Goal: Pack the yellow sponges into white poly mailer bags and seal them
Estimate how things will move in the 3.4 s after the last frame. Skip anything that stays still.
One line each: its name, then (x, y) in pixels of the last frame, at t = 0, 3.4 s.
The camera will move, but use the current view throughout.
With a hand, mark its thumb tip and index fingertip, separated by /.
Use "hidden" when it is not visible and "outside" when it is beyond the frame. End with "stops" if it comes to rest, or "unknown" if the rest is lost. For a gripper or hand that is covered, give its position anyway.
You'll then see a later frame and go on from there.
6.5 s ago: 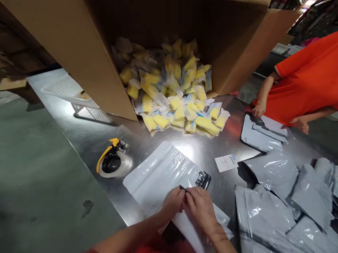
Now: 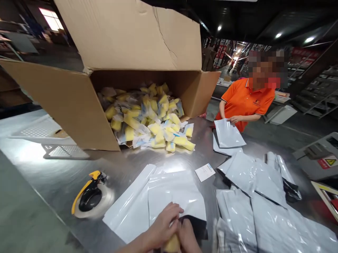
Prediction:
white poly mailer bag: (176, 199) (184, 232)
left hand: (174, 219)/(178, 221) (161, 212)/(161, 206)

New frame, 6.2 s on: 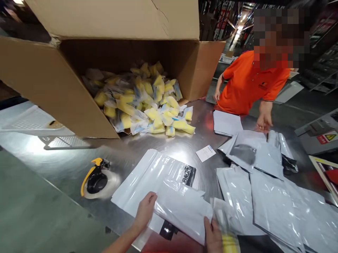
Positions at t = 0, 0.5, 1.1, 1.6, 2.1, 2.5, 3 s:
white poly mailer bag: (182, 210) (186, 207) (181, 208) (177, 210) (177, 212) (177, 211) (173, 202)
left hand: (156, 195)/(156, 199) (173, 212)/(179, 199) (173, 213)/(178, 199) (162, 183)/(163, 192) (164, 189)/(163, 197) (164, 188)/(163, 196) (186, 213)/(186, 200)
right hand: (206, 219)/(203, 224) (206, 208)/(208, 211) (168, 183)/(167, 185) (167, 189)/(167, 194) (166, 191)/(164, 193) (165, 189)/(164, 195) (170, 174)/(171, 179)

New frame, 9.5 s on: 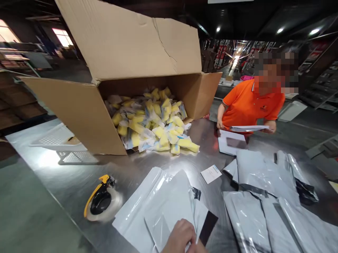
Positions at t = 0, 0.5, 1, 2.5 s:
white poly mailer bag: (172, 209) (185, 210) (192, 209) (194, 243)
left hand: (198, 242)/(198, 243) (156, 241)/(176, 221) (165, 207)/(172, 199) outside/(190, 234)

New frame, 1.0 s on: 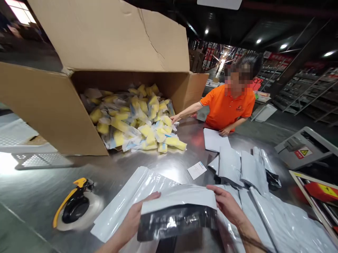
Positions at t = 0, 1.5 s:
white poly mailer bag: (178, 205) (181, 238)
left hand: (152, 207)/(159, 198) (170, 250)/(176, 230)
right hand: (211, 196)/(205, 189) (202, 235)/(205, 233)

